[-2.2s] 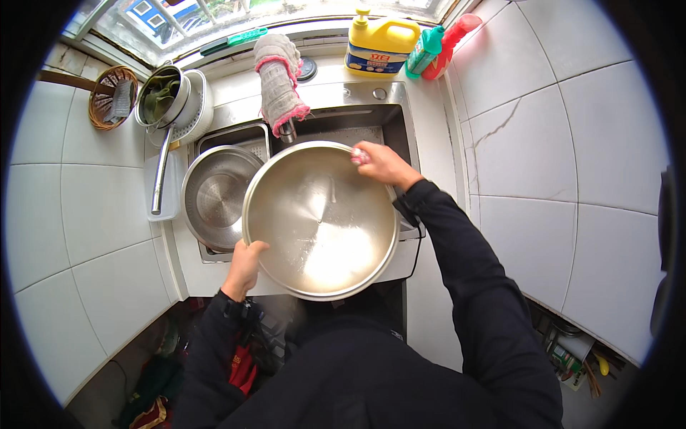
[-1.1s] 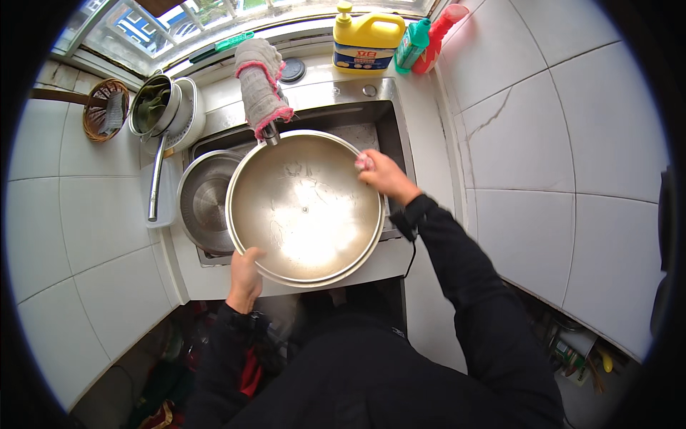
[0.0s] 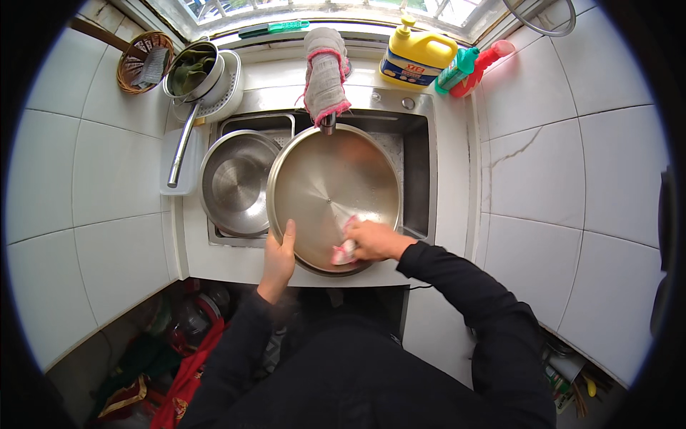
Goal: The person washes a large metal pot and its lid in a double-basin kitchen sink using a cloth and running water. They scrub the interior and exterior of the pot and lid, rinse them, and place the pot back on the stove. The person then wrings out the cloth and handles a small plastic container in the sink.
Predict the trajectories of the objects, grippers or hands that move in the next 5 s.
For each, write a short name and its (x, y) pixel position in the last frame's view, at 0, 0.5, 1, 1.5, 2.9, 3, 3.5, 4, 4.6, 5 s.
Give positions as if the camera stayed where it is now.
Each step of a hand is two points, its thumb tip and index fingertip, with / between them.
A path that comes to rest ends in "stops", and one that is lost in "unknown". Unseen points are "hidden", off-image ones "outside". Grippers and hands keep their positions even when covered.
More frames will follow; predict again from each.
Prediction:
large steel pot lid: (333, 199) (348, 227) (322, 220) (362, 217) (374, 212) (371, 206) (335, 164) (316, 168) (317, 162) (328, 162)
small pink and white dishcloth: (345, 247) (407, 166) (392, 188) (428, 186) (435, 192) (429, 184) (425, 158) (382, 190) (381, 204) (396, 180)
left hand: (291, 222)/(296, 215) (303, 245)/(306, 240) (274, 246)/(279, 242) (288, 150)/(277, 134) (338, 242)/(341, 210) (337, 222)/(336, 213) (306, 145)/(313, 152) (275, 148)/(285, 155) (248, 143)/(265, 150) (265, 133)/(278, 146)
right hand: (352, 247)/(350, 236) (414, 171)/(415, 167) (394, 186)/(384, 183) (431, 205)/(421, 192) (430, 190)/(429, 193) (421, 178)/(424, 183) (426, 145)/(421, 145) (397, 177)/(385, 180) (392, 201)/(386, 185) (395, 162)/(395, 153)

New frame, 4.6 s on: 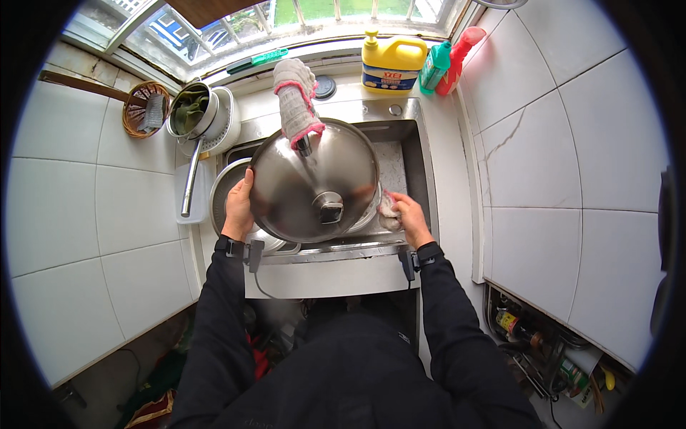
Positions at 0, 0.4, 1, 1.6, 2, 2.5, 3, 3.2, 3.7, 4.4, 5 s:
large steel pot lid: (314, 180) (326, 179) (364, 179) (366, 195) (332, 202) (355, 202) (366, 194) (351, 197) (376, 188) (325, 204) (354, 173)
small pink and white dishcloth: (388, 211) (398, 186) (430, 202) (421, 195) (415, 191) (393, 177) (281, 201) (267, 207) stops
left hand: (248, 170)/(265, 175) (263, 160)/(277, 170) (299, 159)/(312, 162) (323, 231)/(329, 221) (295, 238)/(294, 221) (319, 236)/(318, 224) (328, 234)/(326, 222) (317, 231)/(315, 219) (329, 206)/(329, 200) (283, 228)/(272, 222) (312, 211)/(305, 206)
right hand: (393, 207)/(387, 193) (390, 169)/(391, 161) (427, 186)/(418, 185) (432, 213)/(420, 202) (416, 184)/(416, 173) (401, 166)/(397, 161) (283, 205)/(291, 188) (392, 161)/(417, 145) (424, 201)/(424, 200) (367, 208)/(366, 206) (407, 165)/(406, 164)

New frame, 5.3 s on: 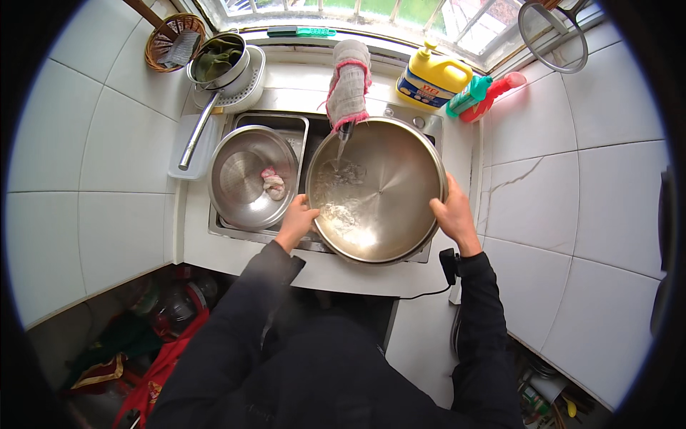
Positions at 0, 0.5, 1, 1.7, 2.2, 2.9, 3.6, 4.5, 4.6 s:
large steel pot lid: (376, 190) (354, 207) (356, 191) (343, 175) (327, 181) (333, 177) (335, 184) (373, 217) (368, 226)
grey towel with pink trim: (349, 85) (349, 85) (349, 85) (349, 85) (349, 85) (349, 85) (397, 72) (415, 193) (397, 180)
left hand: (318, 212)/(314, 200) (312, 251)/(310, 228) (327, 177)/(323, 187) (298, 145)/(305, 155) (286, 160)/(289, 174) (299, 159)/(297, 173) (313, 160)/(306, 176) (367, 179)/(362, 186) (366, 186)/(366, 191)
right hand: (436, 197)/(438, 171) (414, 207)/(403, 196) (414, 158)/(411, 175) (380, 132)/(382, 142) (374, 130)/(365, 138) (384, 89)/(385, 83) (455, 71)/(452, 69) (432, 213)/(438, 193) (390, 225)/(397, 198)

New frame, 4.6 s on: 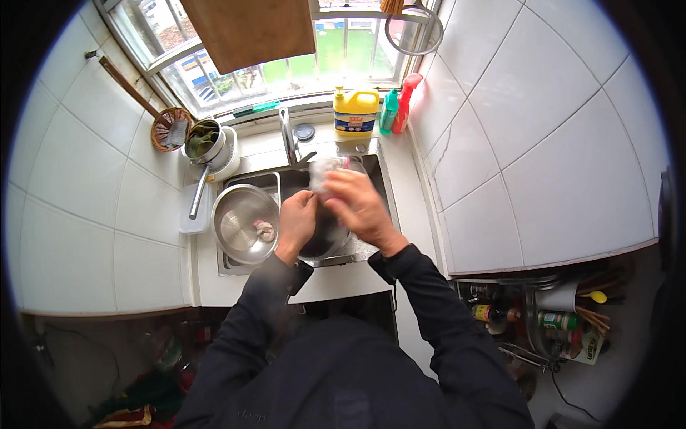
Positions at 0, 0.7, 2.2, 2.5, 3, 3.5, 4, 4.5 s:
large steel pot lid: (330, 223) (316, 204) (294, 211) (307, 211) (291, 201) (302, 194) (301, 200) (287, 186)
grey towel with pink trim: (330, 177) (354, 164) (332, 170) (277, 178) (312, 150) (376, 186) (361, 163) (296, 190)
left hand: (318, 193)/(321, 199) (281, 207)/(287, 209) (245, 215)/(256, 221) (251, 210)/(262, 213) (245, 210)/(256, 210) (231, 218)/(245, 208) (255, 178)/(266, 185) (230, 182)/(247, 183)
right hand: (332, 204)/(328, 183) (361, 153)/(354, 141) (333, 156)/(330, 140) (280, 210)/(268, 195) (304, 184)/(298, 163) (379, 163)/(359, 167) (359, 140)/(356, 138) (300, 221)/(292, 206)

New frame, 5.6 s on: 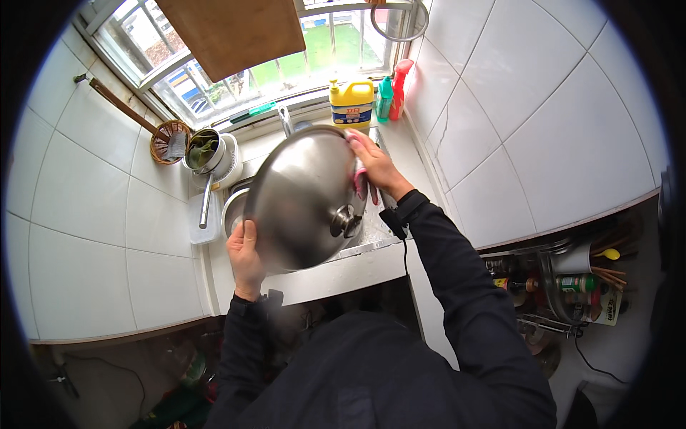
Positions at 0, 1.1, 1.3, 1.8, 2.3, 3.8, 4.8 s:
large steel pot lid: (305, 198) (298, 190) (297, 186) (305, 192) (315, 201) (315, 207) (301, 180)
grey towel with pink trim: (358, 166) (351, 158) (342, 142) (335, 142) (347, 156) (342, 148) (339, 169)
left hand: (247, 223)/(262, 218) (241, 202)/(256, 201) (242, 200)/(257, 197) (258, 202)/(271, 203) (266, 209)/(277, 217) (278, 189)/(278, 201) (245, 201)/(259, 198)
right hand: (352, 137)/(347, 134) (349, 148)/(347, 129) (338, 157)/(336, 134) (333, 156)/(325, 138) (341, 148)/(334, 132) (309, 186)/(293, 162) (351, 154)/(351, 147)

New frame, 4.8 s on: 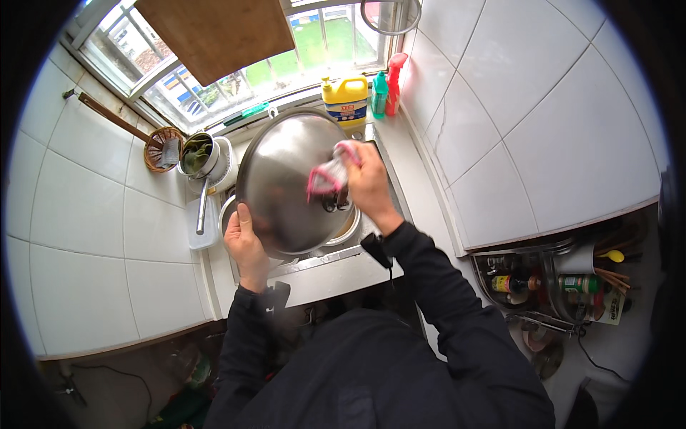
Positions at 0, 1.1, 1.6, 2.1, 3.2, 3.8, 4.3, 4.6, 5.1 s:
large steel pot lid: (294, 183) (308, 187) (311, 197) (324, 228) (300, 193) (326, 203) (355, 210) (373, 221) (379, 220)
grey towel with pink trim: (332, 172) (350, 161) (387, 170) (312, 187) (380, 214) (399, 245) (414, 269) (380, 189) (338, 219)
left hand: (238, 208)/(253, 204) (250, 211)/(268, 216) (242, 227)/(259, 224) (288, 210)/(290, 214) (226, 222)/(244, 211) (237, 209)/(266, 194) (311, 252)/(314, 238) (334, 252)/(336, 238) (341, 249)/(342, 230)
right hand: (344, 156)/(343, 148) (352, 160)/(343, 143) (381, 147)/(372, 141) (321, 192)/(306, 181) (387, 193)/(377, 191) (385, 267)/(384, 260) (411, 284)/(405, 267) (381, 214)/(390, 172) (340, 222)/(334, 204)

